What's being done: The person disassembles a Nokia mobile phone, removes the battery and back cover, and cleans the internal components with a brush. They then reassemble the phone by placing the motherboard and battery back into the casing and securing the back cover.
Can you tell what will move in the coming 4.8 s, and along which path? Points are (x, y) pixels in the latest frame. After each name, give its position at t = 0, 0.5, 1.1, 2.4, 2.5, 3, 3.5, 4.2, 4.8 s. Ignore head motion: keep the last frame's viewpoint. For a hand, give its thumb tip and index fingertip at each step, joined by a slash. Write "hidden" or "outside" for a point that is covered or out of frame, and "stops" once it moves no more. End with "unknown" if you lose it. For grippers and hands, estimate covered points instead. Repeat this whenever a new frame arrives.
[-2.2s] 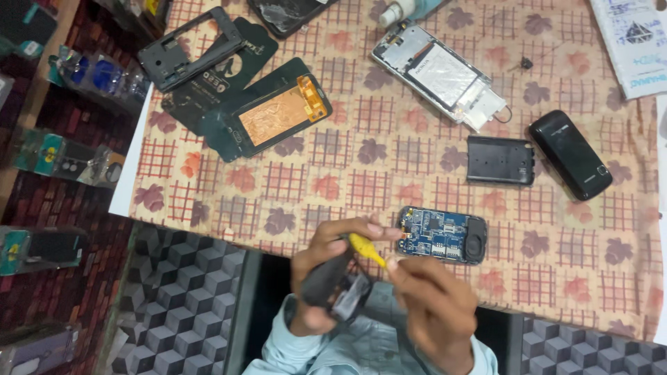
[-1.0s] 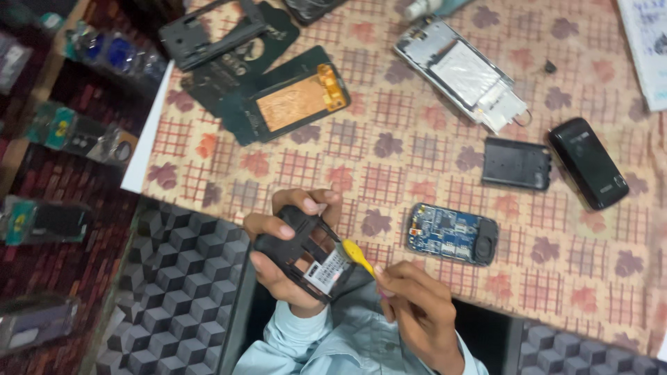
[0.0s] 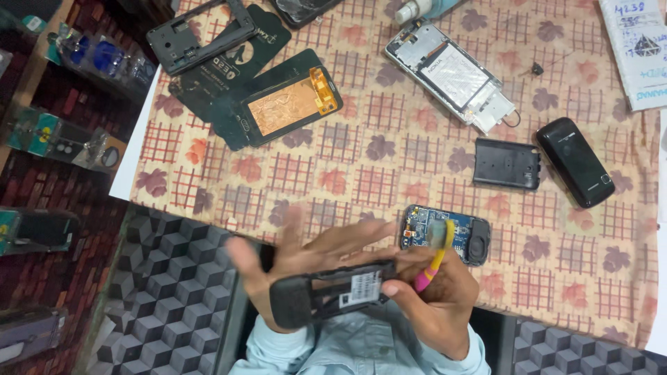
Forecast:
black phone inner housing with white label: (333, 292) (360, 262) (354, 250) hidden hidden (416, 293) (439, 255) (437, 329) (468, 256)
yellow and pink toothbrush: (427, 273) (436, 258) (429, 263) outside outside outside stops
left hand: (234, 254)/(316, 210) (324, 287)/(387, 231) (321, 267)/(381, 213) outside (439, 356)/(492, 361) (415, 243)/(456, 255) (420, 249)/(440, 223) (451, 303)/(469, 242) (446, 307)/(456, 212)
right hand: (389, 284)/(406, 255) (414, 246)/(428, 218) (423, 257)/(421, 224) (663, 226)/outside outside (445, 319)/(432, 281) (452, 310)/(479, 264) (466, 338)/(453, 291) (483, 296)/(502, 247)

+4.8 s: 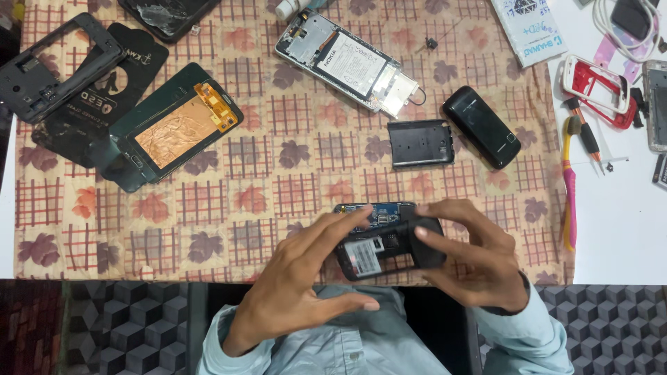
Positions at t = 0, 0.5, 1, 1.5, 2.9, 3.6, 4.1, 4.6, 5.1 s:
black phone inner housing with white label: (389, 249) (380, 227) stops
left hand: (376, 309)/(366, 210) (349, 262)/(349, 200) (344, 258)/(340, 209) (344, 258)/(347, 209) (355, 258)/(353, 207) (349, 259)/(348, 193) (341, 261)/(338, 213) (337, 261)/(336, 200) (352, 259)/(350, 212)
right hand: (413, 281)/(418, 232) (403, 261)/(406, 209) (406, 259)/(406, 214) (407, 257)/(406, 218) (410, 261)/(405, 215) (411, 260)/(406, 211) (411, 263)/(407, 217) stops

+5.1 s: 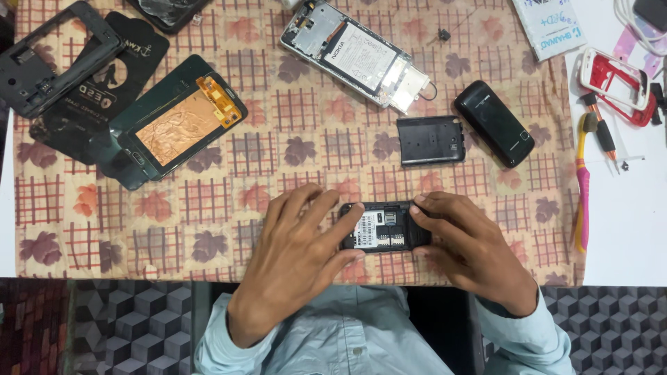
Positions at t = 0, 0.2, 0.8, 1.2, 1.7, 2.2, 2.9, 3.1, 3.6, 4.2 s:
yellow and pink toothbrush: (583, 180) (583, 180) (583, 180) (583, 180) (598, 179) (621, 192) (589, 181) stops
left hand: (357, 256)/(355, 208) (363, 258)/(358, 208) (387, 254)/(383, 209) (388, 255)/(383, 211) (386, 259)/(390, 211) (398, 272)/(395, 248) (373, 255)/(368, 232) (371, 255)/(366, 230) (297, 219)/(284, 185) (295, 217)/(275, 168)
right hand: (417, 257)/(413, 214) (416, 256)/(414, 213) (443, 244)/(441, 209) (579, 205)/(600, 186) (601, 208)/(630, 185) (591, 214)/(623, 195) (587, 208)/(604, 198) (517, 230)/(539, 211) (488, 229)/(502, 195) (600, 134)/(608, 114)

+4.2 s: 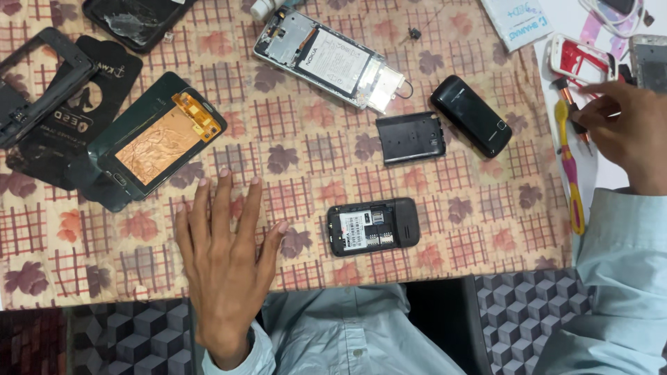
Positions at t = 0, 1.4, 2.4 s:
black and orange screwdriver: (574, 112) (443, 106) (462, 235)
left hand: (280, 227)/(255, 181) (278, 225)/(253, 185) (371, 270)/(374, 259)
right hand: (577, 116)/(583, 96) (440, 116)/(475, 71) (452, 242)/(513, 191)

